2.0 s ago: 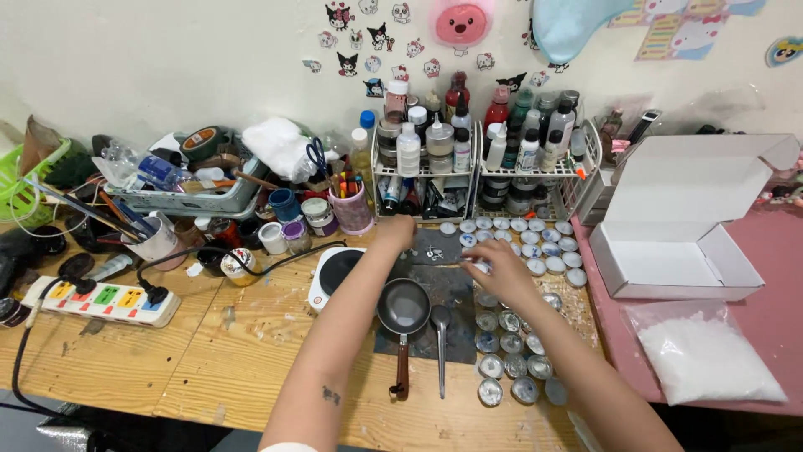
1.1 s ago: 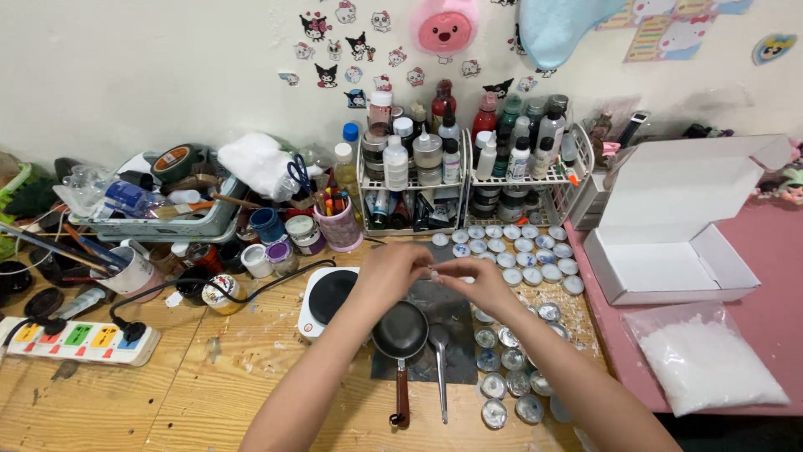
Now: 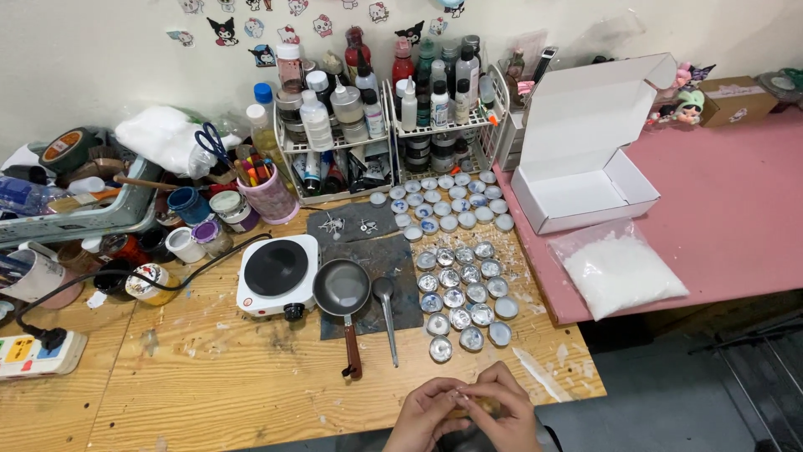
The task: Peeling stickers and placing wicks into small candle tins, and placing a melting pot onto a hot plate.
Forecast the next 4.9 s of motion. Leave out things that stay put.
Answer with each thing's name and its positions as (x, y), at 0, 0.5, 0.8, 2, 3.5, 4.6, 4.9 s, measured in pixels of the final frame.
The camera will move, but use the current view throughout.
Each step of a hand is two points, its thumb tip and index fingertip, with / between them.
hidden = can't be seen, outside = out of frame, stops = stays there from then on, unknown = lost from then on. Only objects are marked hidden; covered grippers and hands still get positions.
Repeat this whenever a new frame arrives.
small white wick with metal base: (457, 394) (461, 384) (498, 326) (490, 304) hidden hidden hidden
left hand: (450, 393)/(461, 386) (454, 389)/(456, 376) (438, 381)/(439, 359) (408, 382)/(415, 371) (334, 219)/(331, 215) (461, 394)/(475, 398) (461, 396)/(473, 403)
right hand: (461, 404)/(463, 388) (476, 390)/(473, 380) (502, 338)/(498, 327) (493, 316)/(494, 308) (355, 226)/(355, 218) (476, 403)/(470, 387) (476, 404)/(476, 391)

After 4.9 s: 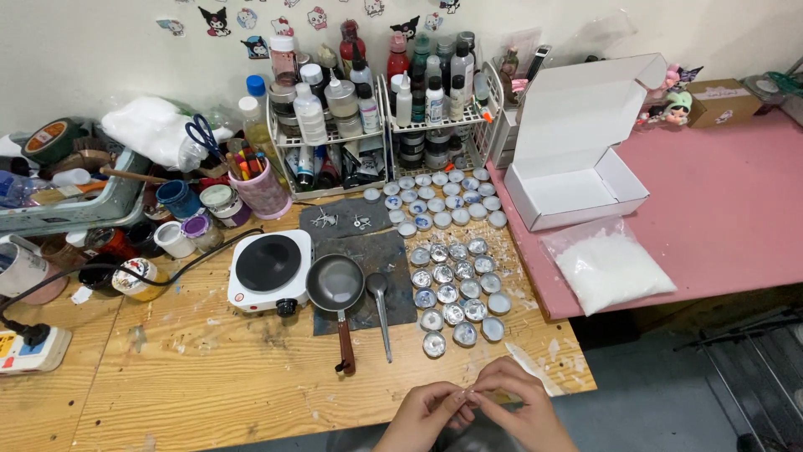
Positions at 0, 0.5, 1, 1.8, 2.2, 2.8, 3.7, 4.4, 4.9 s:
small white wick with metal base: (467, 393) (470, 324) (459, 313) (462, 313) (465, 311) hidden hidden hidden hidden
small white wick with metal base: hidden hidden hidden hidden hidden hidden hidden (402, 270) (447, 354)
left hand: (461, 395)/(472, 401) (452, 391)/(463, 397) (454, 411)/(459, 418) (452, 415)/(457, 420) (452, 416)/(456, 421) (326, 248)/(322, 241) (326, 224)/(326, 214) (378, 291)/(374, 296) (447, 370)/(448, 369)
right hand: (477, 402)/(477, 390) (477, 335)/(473, 324) (463, 320)/(463, 313) (466, 320)/(469, 313) (468, 316)/(471, 309) (490, 295)/(490, 285) (344, 222)/(345, 217) (406, 276)/(402, 270) (453, 357)/(451, 347)

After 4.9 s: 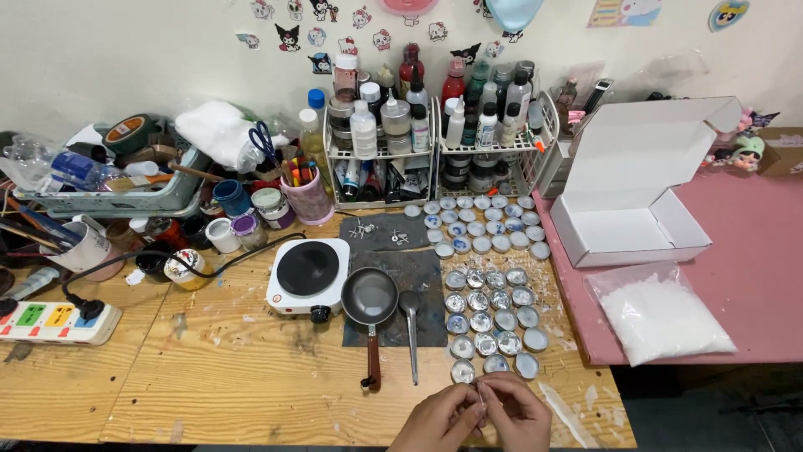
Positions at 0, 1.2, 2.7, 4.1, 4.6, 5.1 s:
small white wick with metal base: (478, 389) (478, 410) (519, 358) (529, 353) (529, 353) (525, 360)
left hand: (479, 407)/(479, 405) (471, 402)/(468, 403) (452, 371)/(463, 366) (443, 375)/(450, 372) stops
right hand: (484, 392)/(483, 382) (485, 425)/(484, 414) (526, 367)/(525, 357) (533, 362)/(532, 351) (534, 362)/(533, 351) (544, 359)/(543, 349)

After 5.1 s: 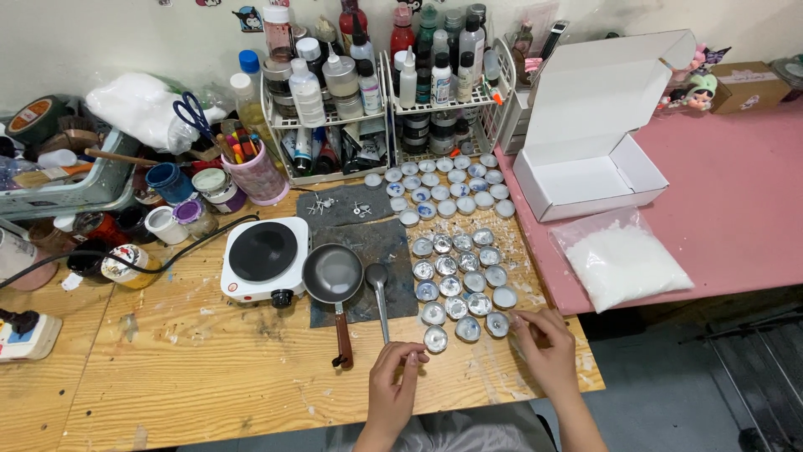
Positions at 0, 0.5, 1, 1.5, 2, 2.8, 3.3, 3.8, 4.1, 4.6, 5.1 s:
small white wick with metal base: hidden hidden hidden (364, 168) (510, 282) (503, 300) stops
left hand: (416, 354)/(423, 349) (359, 259)/(357, 251) (329, 206)/(329, 206) (349, 210)/(337, 186) (422, 293)/(419, 278) (419, 287)/(418, 277) (416, 285)/(415, 276) (414, 285)/(415, 276) (413, 285)/(413, 274) (364, 224)/(356, 216) (351, 208)/(349, 207)
right hand: (514, 324)/(513, 314) (402, 231)/(399, 219) (340, 210)/(338, 204) (375, 170)/(375, 167) (521, 287)/(517, 279) (509, 308)/(507, 298) (507, 310)/(505, 299) (508, 309)/(505, 297) (539, 295)/(536, 287) (407, 221)/(402, 207) (362, 213)/(362, 207)

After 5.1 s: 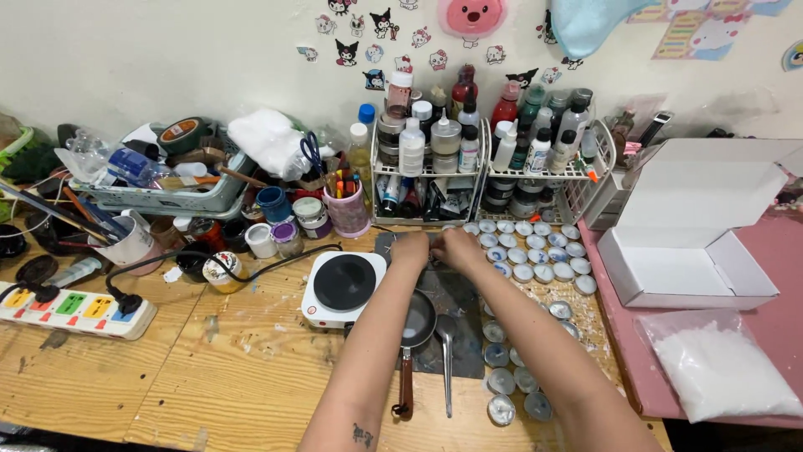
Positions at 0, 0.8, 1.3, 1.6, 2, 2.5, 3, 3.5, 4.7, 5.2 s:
small white wick with metal base: hidden hidden (440, 247) (440, 250) (461, 229) (496, 270) (575, 312) (567, 318) stops
left hand: (421, 246)/(419, 244) (420, 246)/(419, 243) (427, 256)/(426, 252) (431, 263)/(424, 254) (433, 257)/(426, 245) (496, 275)/(495, 264) (517, 317)/(515, 301) (495, 312)/(494, 301) (495, 307)/(496, 298) (526, 347)/(507, 345)
right hand: (435, 253)/(435, 248) (441, 248)/(445, 245) (440, 248)/(444, 245) (442, 246)/(444, 245) (462, 230)/(467, 231) (501, 271)/(498, 269) (578, 314)/(579, 306) (569, 322)/(572, 315) (605, 307)/(609, 315) (581, 337)/(595, 358)

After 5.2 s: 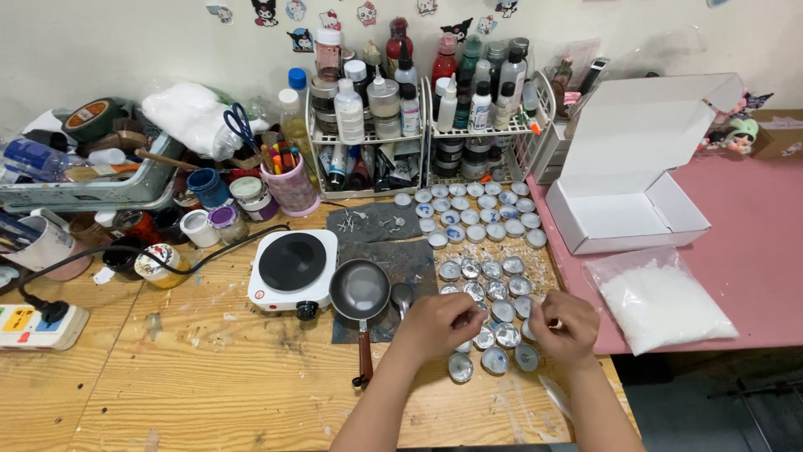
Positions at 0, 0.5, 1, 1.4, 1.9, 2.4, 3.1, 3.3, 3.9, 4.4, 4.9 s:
left hand: (484, 315)/(466, 316) (488, 325)/(484, 315) (487, 324)/(483, 315) (488, 326)/(486, 315) (483, 329)/(482, 321) (364, 198)/(367, 199) (375, 210)/(370, 207) (374, 205)/(370, 207) (507, 318)/(502, 307) (489, 326)/(492, 314) (487, 324)/(494, 310)
right hand: (535, 299)/(549, 317) (495, 321)/(497, 313) (496, 319)/(498, 311) (495, 321)/(497, 312) (504, 327)/(510, 326) (506, 327)/(510, 327) (503, 328)/(508, 327) (502, 328)/(505, 331) (502, 318)/(497, 304) (498, 322)/(491, 320) (501, 319)/(496, 318)

